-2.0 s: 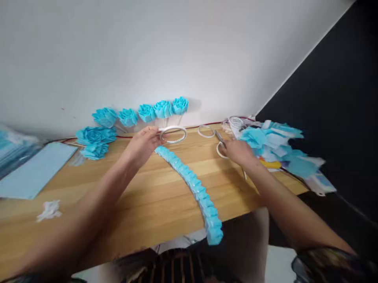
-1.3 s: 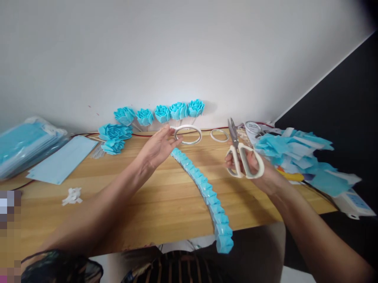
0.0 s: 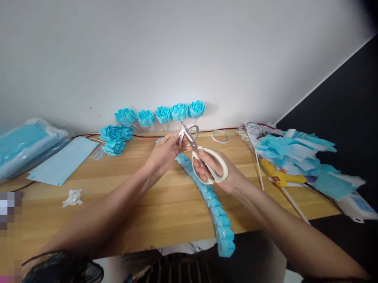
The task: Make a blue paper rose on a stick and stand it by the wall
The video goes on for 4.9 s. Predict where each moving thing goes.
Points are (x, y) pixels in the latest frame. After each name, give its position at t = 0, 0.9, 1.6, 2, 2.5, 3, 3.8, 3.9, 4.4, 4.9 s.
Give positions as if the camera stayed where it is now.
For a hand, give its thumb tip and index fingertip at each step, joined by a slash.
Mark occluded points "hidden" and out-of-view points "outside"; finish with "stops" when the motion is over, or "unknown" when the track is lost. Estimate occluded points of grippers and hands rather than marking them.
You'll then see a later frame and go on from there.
white-handled scissors: (200, 156) (209, 160) (212, 160) (213, 159) (239, 151) (235, 161) (227, 179) (228, 182) (224, 187) (228, 160)
white tape roll: (191, 134) hidden (195, 127) (196, 129) (182, 130) (191, 133) (203, 146) (205, 153) (215, 156) (194, 139)
small white piece of tape: hidden hidden hidden hidden (177, 136) (191, 140) (194, 140) (196, 142) (201, 145) (188, 132)
left hand: (182, 132)/(183, 140) (183, 134)/(182, 140) (188, 137)/(184, 142) (191, 141)/(184, 145) (179, 140)/(174, 143) (187, 144)/(183, 147) (197, 144)/(185, 150) (198, 145)/(187, 151) (202, 149)/(193, 156) (188, 136)/(182, 142)
right hand: (195, 149)/(187, 154) (205, 155)/(195, 155) (211, 159)/(200, 160) (214, 156)/(202, 161) (228, 152)/(219, 150) unknown

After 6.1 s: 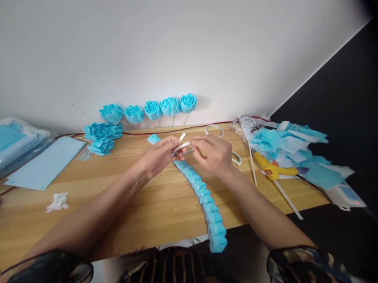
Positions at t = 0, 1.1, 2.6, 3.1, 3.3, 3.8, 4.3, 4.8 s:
white tape roll: (183, 147) (213, 131) (209, 135) stops
long strip of blue paper petals: (201, 190) (201, 190) (187, 181) stops
small white piece of tape: (182, 137) (183, 143) (158, 130) stops
left hand: (182, 140)/(178, 148) (181, 146)/(177, 149) (157, 130)/(153, 134) (154, 125)/(159, 130) (159, 129)/(160, 135) (159, 130)/(160, 135) (158, 129)/(160, 136) (156, 130)/(156, 135)
right hand: (196, 145)/(191, 147) (193, 139)/(190, 141) (160, 131)/(163, 131) (161, 129)/(165, 131) (162, 129)/(165, 131) (161, 130)/(165, 131) (162, 130)/(165, 132) (169, 121)/(170, 128)

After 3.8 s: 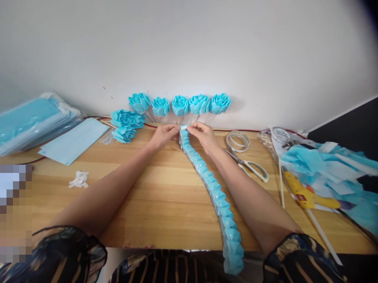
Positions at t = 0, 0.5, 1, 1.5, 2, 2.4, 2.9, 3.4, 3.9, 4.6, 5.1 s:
left hand: (184, 128)/(183, 132) (183, 126)/(182, 133) (180, 126)/(178, 132) (182, 129)/(182, 133) (181, 124)/(181, 132) (184, 131)/(181, 134) (183, 130)/(181, 135) (182, 128)/(179, 134) (183, 130)/(178, 133) (181, 129)/(177, 133) (175, 122)/(177, 129)
right hand: (186, 128)/(189, 130) (187, 128)/(188, 130) (196, 120)/(194, 126) (184, 130)/(183, 123) (189, 130)/(186, 123) (185, 132)/(181, 126) (187, 132)/(184, 125) (188, 131)/(185, 124) (188, 130)/(185, 124) (188, 130)/(185, 126) (187, 131)/(188, 132)

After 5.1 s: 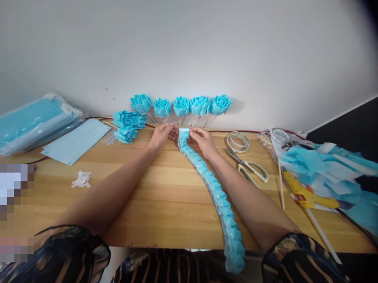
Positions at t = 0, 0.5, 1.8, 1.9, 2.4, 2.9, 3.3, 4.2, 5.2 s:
left hand: (177, 122)/(178, 129) (176, 120)/(172, 125) (184, 132)/(184, 134) (184, 131)/(184, 134) (181, 131)/(181, 135) (181, 128)/(180, 132) (183, 132)/(181, 136) (183, 134)/(182, 136) (182, 132)/(181, 132)

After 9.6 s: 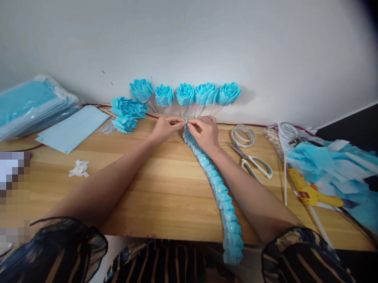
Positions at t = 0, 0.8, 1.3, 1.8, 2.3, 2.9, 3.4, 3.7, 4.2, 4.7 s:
long strip of blue paper petals: (217, 182) (217, 182) (217, 182) (217, 183) (217, 182) (216, 180) (210, 170) stops
small white piece of tape: (186, 120) (186, 122) (187, 121) (186, 120) (187, 121) (193, 119) (194, 119) (193, 119) (187, 125) (181, 124)
left hand: (186, 123)/(185, 125) (187, 123)/(185, 125) (186, 123)/(185, 125) (186, 123)/(185, 125) (186, 124)/(185, 125) (178, 119)/(178, 122) (166, 120)/(171, 120) (164, 117)/(168, 115) (182, 121)/(183, 119) (180, 121)/(178, 127)
right hand: (188, 123)/(186, 125) (189, 123)/(186, 126) (191, 123)/(189, 127) (189, 123)/(188, 126) (190, 124)/(189, 128) (198, 121)/(197, 123) (198, 121)/(197, 124) (197, 121)/(196, 124) (190, 126)/(189, 129) (194, 121)/(190, 126)

